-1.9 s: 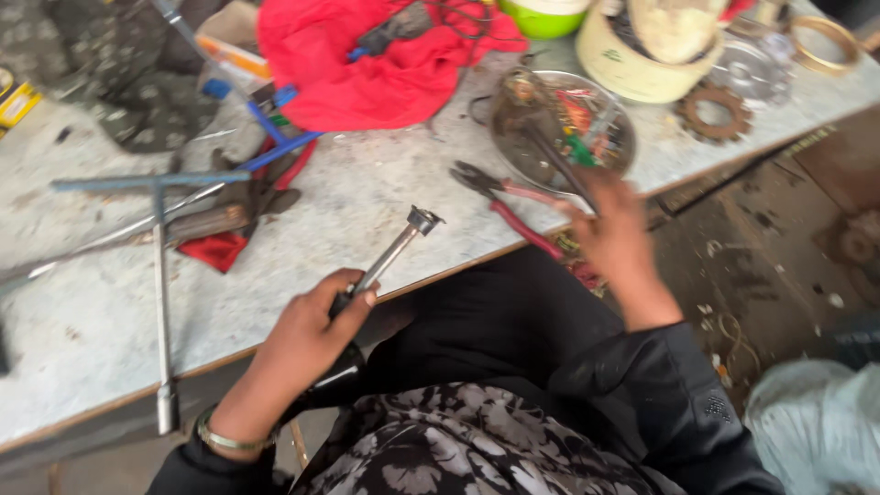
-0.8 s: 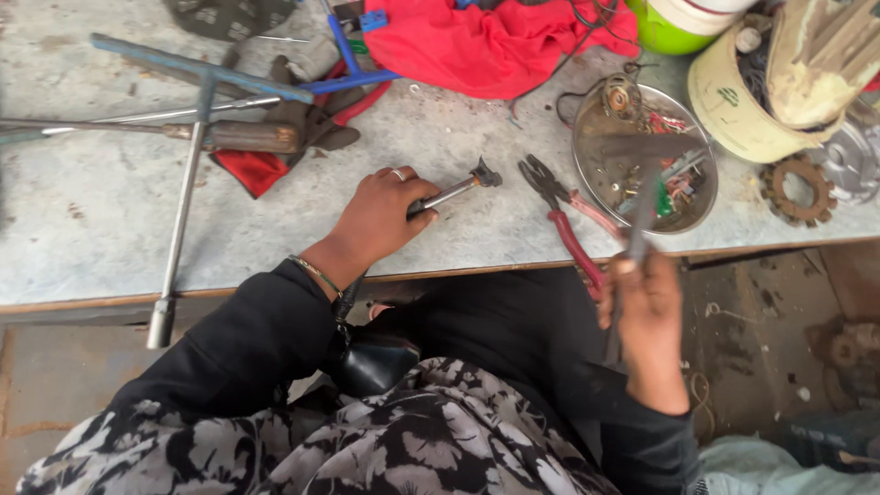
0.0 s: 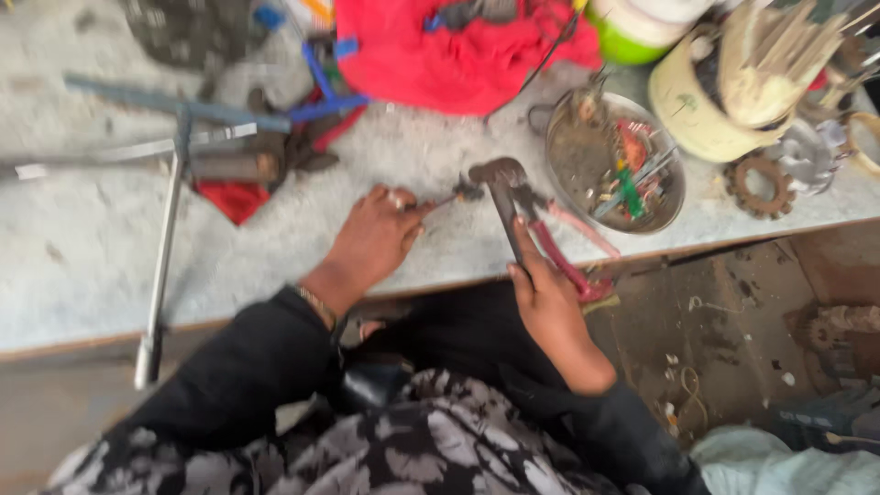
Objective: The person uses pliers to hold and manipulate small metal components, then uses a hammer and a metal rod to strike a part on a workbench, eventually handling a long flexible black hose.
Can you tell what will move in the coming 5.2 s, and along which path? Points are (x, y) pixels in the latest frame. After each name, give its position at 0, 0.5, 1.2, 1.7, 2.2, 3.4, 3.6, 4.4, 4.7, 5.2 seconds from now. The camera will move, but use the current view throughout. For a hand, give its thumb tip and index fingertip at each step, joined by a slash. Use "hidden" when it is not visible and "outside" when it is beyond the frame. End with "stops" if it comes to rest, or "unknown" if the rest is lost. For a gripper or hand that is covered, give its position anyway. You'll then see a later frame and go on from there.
claw hammer with dark metal handle: (509, 216) (508, 202) (620, 183) (684, 224) stops
metal rod with black ribbed hose: (389, 231) (391, 227) (427, 203) (498, 207) (551, 304) (558, 333) (553, 331) (542, 332) (534, 319) (486, 283)
left hand: (417, 232)/(432, 207) (413, 229)/(431, 203) (461, 211)/(444, 131) (559, 189)/(506, 56) (638, 354)/(572, 193) (551, 320)/(566, 277) (554, 300)/(544, 285) (567, 339)/(564, 340) (556, 312)/(528, 240) (520, 271)/(522, 234)
right hand: (509, 266)/(520, 217) (541, 242)/(544, 211) (611, 210)/(629, 173) (500, 361)/(506, 293) (478, 363)/(477, 330) (516, 388)/(523, 397) (512, 382)/(517, 393) (504, 361)/(502, 365) (502, 357)/(499, 353) (458, 377)/(466, 332)

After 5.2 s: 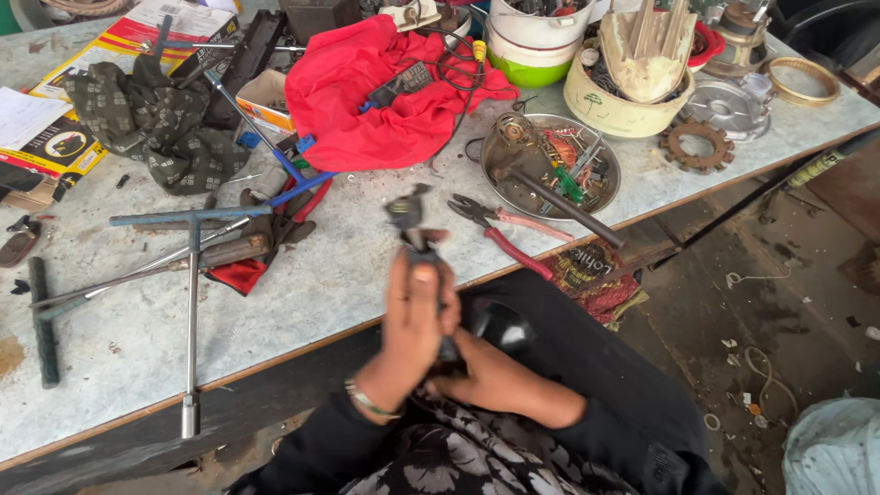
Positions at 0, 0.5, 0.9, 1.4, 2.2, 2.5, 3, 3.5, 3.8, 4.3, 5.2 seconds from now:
claw hammer with dark metal handle: (555, 199) (555, 204) (553, 199) (452, 246) (466, 177) (436, 214) (494, 194) (463, 252) (534, 210) (561, 206) (561, 206)
metal rod with black ribbed hose: (430, 289) (420, 329) (400, 308) (369, 267) (371, 275) (368, 275) (367, 269) (373, 261) (371, 264) (421, 271) (475, 277)
left hand: (429, 262)/(438, 240) (450, 302)/(450, 303) (436, 277)/(427, 262) (404, 242)/(380, 232) (401, 247)/(379, 242) (401, 248)/(378, 240) (402, 243)/(381, 229) (410, 239)/(379, 210) (387, 224)/(382, 221) (419, 216)/(437, 217) (472, 248)/(477, 209)
right hand: (440, 380)/(441, 341) (585, 239)/(577, 215) (591, 237)/(590, 197) (487, 301)/(487, 286) (487, 257)/(494, 214) (474, 269)/(472, 226) (510, 261)/(523, 216) (489, 299)/(494, 255) (553, 252)/(552, 213) (501, 281)/(494, 258) (477, 347)/(473, 343)

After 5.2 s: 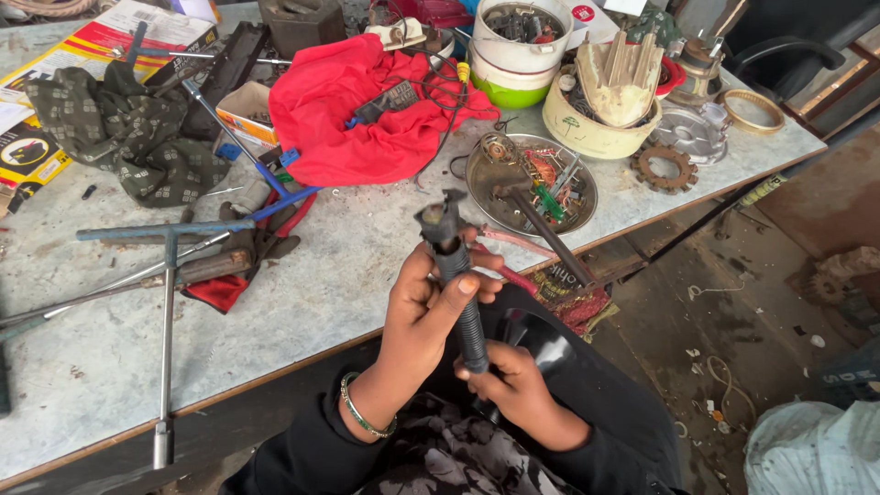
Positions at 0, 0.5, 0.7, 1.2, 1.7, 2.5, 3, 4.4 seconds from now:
claw hammer with dark metal handle: (542, 227) (542, 227) (542, 227) (542, 227) (542, 227) (542, 227) (542, 227) (465, 313)
metal rod with black ribbed hose: (465, 302) (465, 311) (456, 308) (445, 322) (424, 328) (453, 326) (422, 240) (345, 330)
left hand: (465, 277)/(468, 237) (462, 278)/(464, 236) (447, 271)/(446, 229) (433, 294)/(449, 273) (410, 259)/(414, 263) (442, 283)/(409, 221) (442, 303)/(450, 299) (317, 371)/(323, 399)
right hand: (465, 372)/(461, 368) (481, 371)/(467, 371) (481, 368)/(476, 364) (471, 393)/(466, 393) (473, 376)/(481, 364) (479, 376)/(491, 376) (471, 391)/(473, 336) (471, 360)/(473, 316)

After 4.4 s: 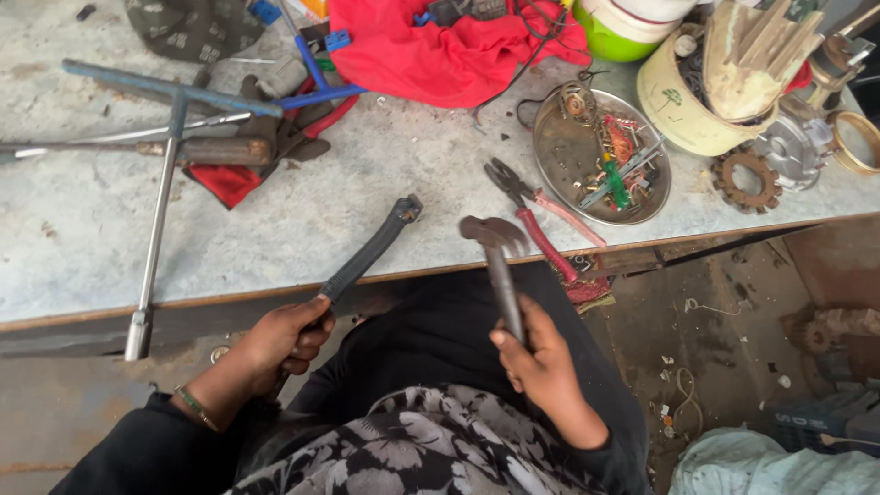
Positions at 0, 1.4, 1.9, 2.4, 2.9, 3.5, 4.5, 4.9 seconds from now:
claw hammer with dark metal handle: (503, 282) (465, 237) (465, 216) (509, 205) (568, 168) (629, 160) (540, 222) (545, 206)
metal rod with black ribbed hose: (360, 260) (369, 258) (374, 252) (372, 256) (365, 257) (370, 260) (376, 271) (374, 274)
left hand: (320, 296)/(322, 328) (333, 297)/(336, 323) (335, 296)/(336, 323) (334, 293)/(334, 318) (330, 297)/(332, 323) (331, 304)/(331, 330) (337, 306)/(348, 322) (337, 309)/(346, 325)
right hand: (495, 333)/(508, 285) (485, 267)/(497, 213) (470, 258)/(471, 199) (500, 240)/(510, 179) (542, 232)/(564, 171) (561, 244)/(606, 184) (523, 293)/(545, 236) (526, 277)/(541, 226)

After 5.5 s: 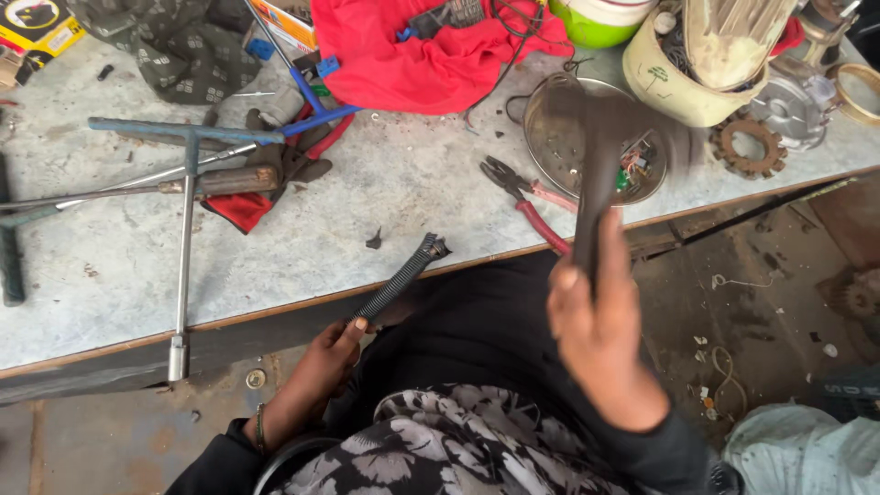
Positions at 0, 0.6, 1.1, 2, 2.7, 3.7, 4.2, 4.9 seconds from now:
claw hammer with dark metal handle: (595, 199) (497, 266) (515, 252) (487, 256) (537, 212) (586, 198) (624, 213) (624, 213)
metal rod with black ribbed hose: (393, 286) (394, 278) (389, 283) (373, 265) (380, 262) (439, 332) (491, 362) (538, 384)
left hand: (360, 323)/(372, 335) (360, 315)/(370, 330) (356, 307)/(366, 321) (346, 301)/(361, 315) (349, 303)/(362, 317) (392, 371)/(389, 327) (421, 389)/(424, 344) (472, 408)/(483, 358)
right hand: (544, 282)/(561, 227) (515, 312)/(533, 266) (516, 303)/(531, 255) (499, 300)/(500, 250) (525, 284)/(543, 232) (586, 219)/(592, 195) (606, 407)/(599, 320) (595, 429)/(609, 356)

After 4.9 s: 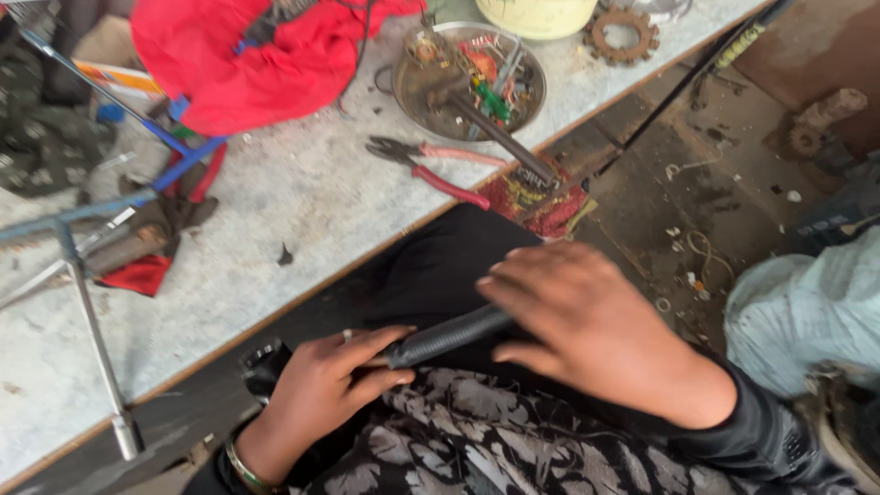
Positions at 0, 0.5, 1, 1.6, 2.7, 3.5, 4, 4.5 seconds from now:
metal rod with black ribbed hose: (451, 336) (495, 420) (471, 396) (436, 347) (432, 317) (454, 313) (447, 318) (461, 321)
left hand: (406, 379)/(404, 329) (412, 449)/(422, 398) (372, 425)/(378, 406) (362, 373)/(377, 381) (364, 341)/(364, 368) (385, 340)/(388, 370) (383, 339)/(385, 368) (389, 344)/(391, 373)
right hand: (507, 358)/(494, 285) (539, 445)/(549, 400) (585, 372)/(537, 361) (543, 315)/(539, 347) (537, 318)/(561, 278) (521, 294)/(547, 310) (555, 302)/(552, 275) (559, 304)/(519, 275)

